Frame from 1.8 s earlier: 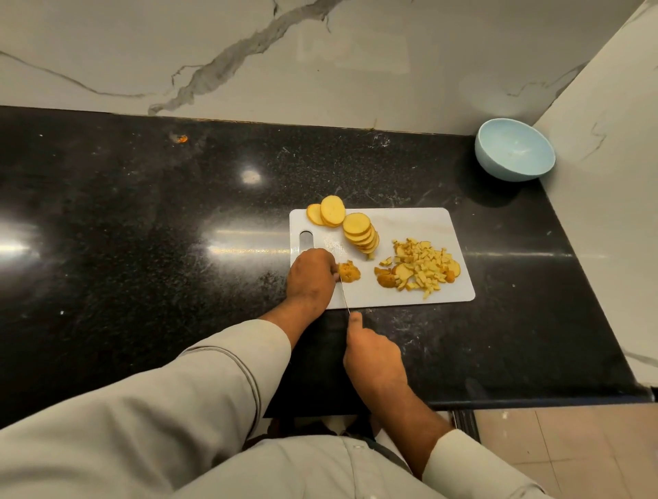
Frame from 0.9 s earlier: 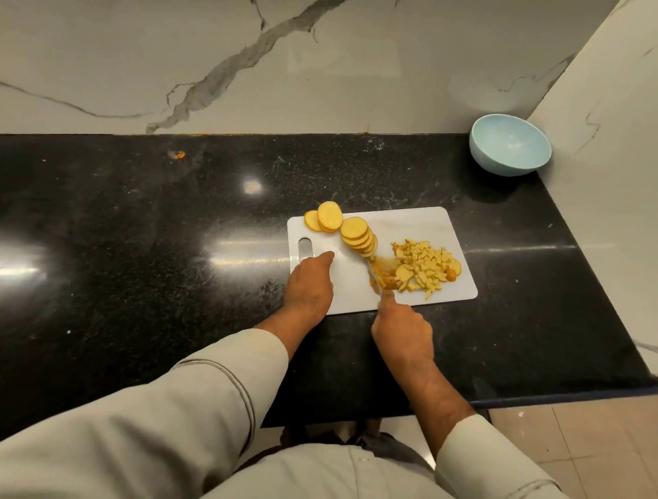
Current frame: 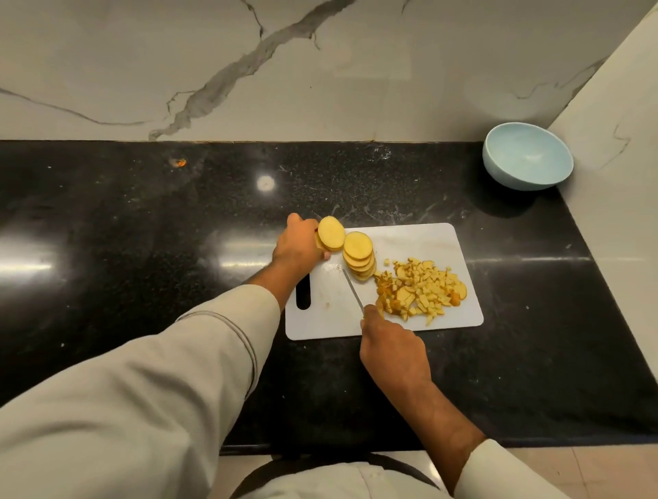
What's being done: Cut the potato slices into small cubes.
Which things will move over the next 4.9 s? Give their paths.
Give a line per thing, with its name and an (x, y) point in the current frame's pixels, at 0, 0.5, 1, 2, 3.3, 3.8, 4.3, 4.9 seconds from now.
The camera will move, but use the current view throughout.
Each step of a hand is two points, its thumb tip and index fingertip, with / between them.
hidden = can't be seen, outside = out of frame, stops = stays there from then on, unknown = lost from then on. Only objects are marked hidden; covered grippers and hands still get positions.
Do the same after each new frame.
small kitchen knife: (359, 300) (359, 299) (372, 313) (362, 312) (353, 300) (364, 335) (351, 305) (354, 317)
small potato slices: (318, 241) (317, 259) (340, 301) (349, 299) (352, 299) (351, 303) stops
left hand: (329, 253)/(317, 234) (328, 269)/(319, 259) (335, 316)/(329, 299) (349, 303)/(339, 300) (346, 299)/(347, 295) (346, 300)/(342, 297) (341, 299)/(341, 302) (337, 301)/(340, 305)
right hand: (365, 320)/(367, 296) (360, 313)/(364, 298) (373, 329)/(379, 303) (370, 340)/(369, 299) (359, 334)/(362, 291) (373, 383)/(377, 335) (360, 342)/(359, 298) (362, 361)/(361, 312)

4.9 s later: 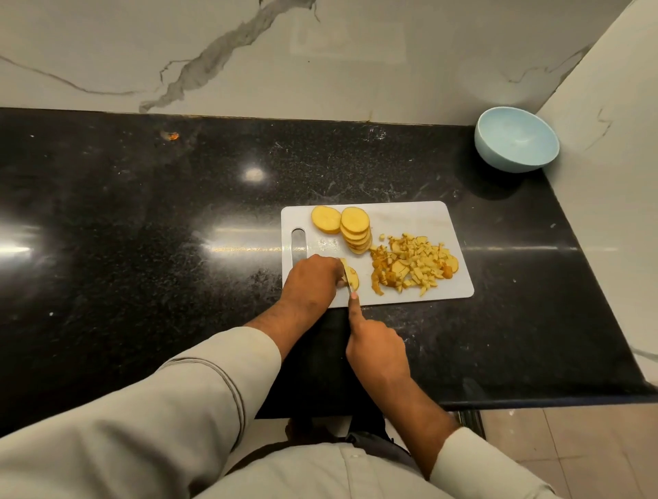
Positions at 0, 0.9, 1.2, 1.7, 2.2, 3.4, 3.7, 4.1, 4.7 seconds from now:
small kitchen knife: (351, 288) (341, 272) (340, 275) (354, 299) (337, 274) (346, 303) (378, 302) (380, 290) (370, 277)
left hand: (333, 273)/(337, 277) (334, 275)/(337, 279) (330, 273)/(338, 280) (332, 280)/(336, 275) (332, 277)/(337, 277) (326, 276)/(332, 274) (361, 279)/(339, 260) (360, 278)/(350, 266) (336, 286)/(323, 263)
right hand: (358, 331)/(357, 284) (348, 307)/(347, 267) (347, 314)/(345, 269) (366, 339)/(365, 295) (346, 309)/(343, 269) (354, 347)/(353, 301) (384, 339)/(390, 301) (388, 321)/(389, 281) (381, 307)/(378, 270)

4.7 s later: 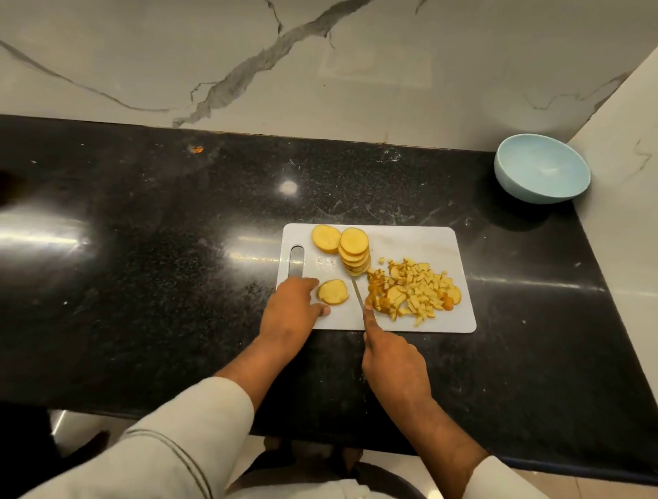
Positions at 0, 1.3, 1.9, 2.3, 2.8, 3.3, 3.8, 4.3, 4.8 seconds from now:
small kitchen knife: (361, 300) (354, 301) (346, 286) (359, 331) (343, 292) (346, 304) (345, 301) (334, 280) (346, 329)
left hand: (326, 305)/(317, 281) (347, 300)/(341, 279) (341, 285)/(336, 284) (344, 300)/(336, 281) (336, 297)/(336, 286) (339, 296)/(335, 282) (332, 299)/(332, 284) (330, 284)/(326, 296) (329, 293)/(329, 279)
right hand: (369, 333)/(370, 294) (360, 332)/(365, 291) (350, 322)/(353, 278) (369, 380)/(370, 329) (352, 333)/(353, 286) (355, 351)/(353, 301) (357, 345)/(354, 296) (341, 319)/(341, 274) (356, 381)/(356, 327)

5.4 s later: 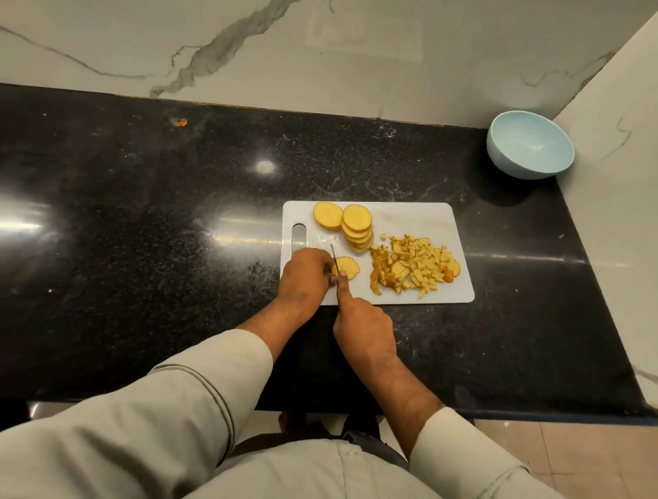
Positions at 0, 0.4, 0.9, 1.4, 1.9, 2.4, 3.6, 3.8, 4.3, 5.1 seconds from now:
small kitchen knife: (337, 269) (336, 269) (345, 290) (340, 269) (374, 271) (364, 271) (366, 279) (363, 279) (376, 278) (365, 279)
small potato slices: (345, 268) (346, 268) (344, 268) (353, 267) (381, 256) hidden hidden hidden hidden hidden
round potato slice: (328, 214) (328, 214) (328, 214) (328, 214) (328, 214) (333, 216) (337, 276) (342, 274) (346, 273) (347, 272)
left hand: (330, 276)/(332, 273) (326, 271)/(331, 272) (326, 280)/(323, 247) (331, 283)/(328, 235) (331, 285)/(330, 231) (333, 237)/(334, 208) (352, 293)/(332, 262) (343, 287)/(342, 255) (348, 286)/(346, 258) (353, 294)/(339, 256)
right hand: (345, 308)/(345, 264) (345, 310)/(342, 264) (359, 333)/(358, 286) (350, 306)/(349, 262) (384, 308)/(383, 265) (384, 300)/(372, 262) (372, 312)/(374, 274) (371, 309)/(372, 272) (381, 307)/(386, 271) (367, 305)/(372, 274)

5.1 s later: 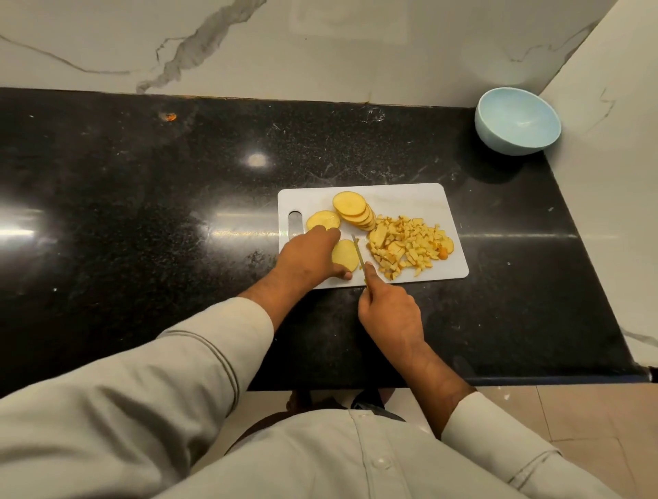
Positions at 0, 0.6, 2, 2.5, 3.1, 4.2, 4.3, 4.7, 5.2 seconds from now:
small kitchen knife: (362, 260) (362, 260) (364, 285) (346, 249) (348, 261) (340, 252) (342, 252) (351, 288) (340, 261)
left hand: (351, 275)/(336, 240) (351, 265)/(339, 236) (345, 266)/(337, 238) (342, 262)/(335, 247) (343, 262)/(336, 246) (335, 260)/(332, 243) (336, 260)/(332, 245) (338, 263)/(331, 244) (334, 266)/(328, 244)
right hand: (365, 285)/(368, 255) (369, 283)/(371, 252) (373, 324)/(376, 283) (355, 287)/(354, 245) (357, 301)/(356, 255) (346, 291)/(348, 248) (348, 292)/(348, 248) (358, 330)/(360, 286) (347, 296)/(348, 254)

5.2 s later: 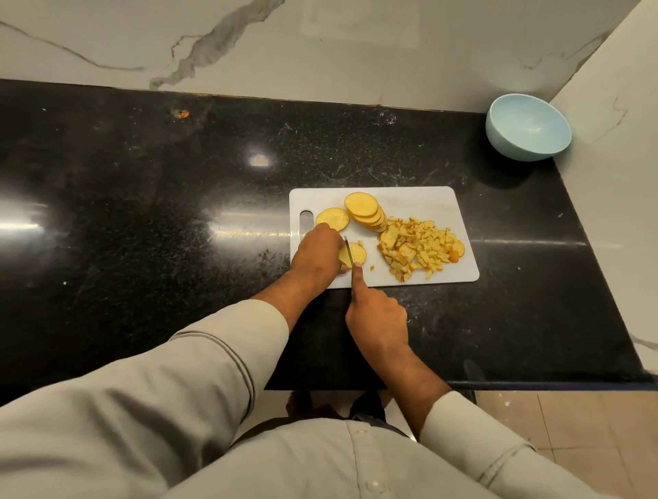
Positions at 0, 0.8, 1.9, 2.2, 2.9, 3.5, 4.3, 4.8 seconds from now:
small kitchen knife: (352, 261) (358, 293) (346, 258) (343, 254) (354, 273) (337, 257) (342, 262) (337, 259)
left hand: (345, 267)/(338, 244) (344, 266)/(339, 240) (344, 267)/(335, 242) (334, 261)/(333, 255) (337, 270)/(333, 245) (325, 255)/(327, 254) (324, 258)/(329, 256) (323, 252)/(321, 251)
right hand: (358, 297)/(359, 255) (368, 334)/(368, 290) (353, 295)/(356, 253) (351, 294)/(351, 252) (361, 309)/(363, 268) (345, 296)/(344, 253) (350, 296)/(351, 255) (345, 299)/(342, 255)

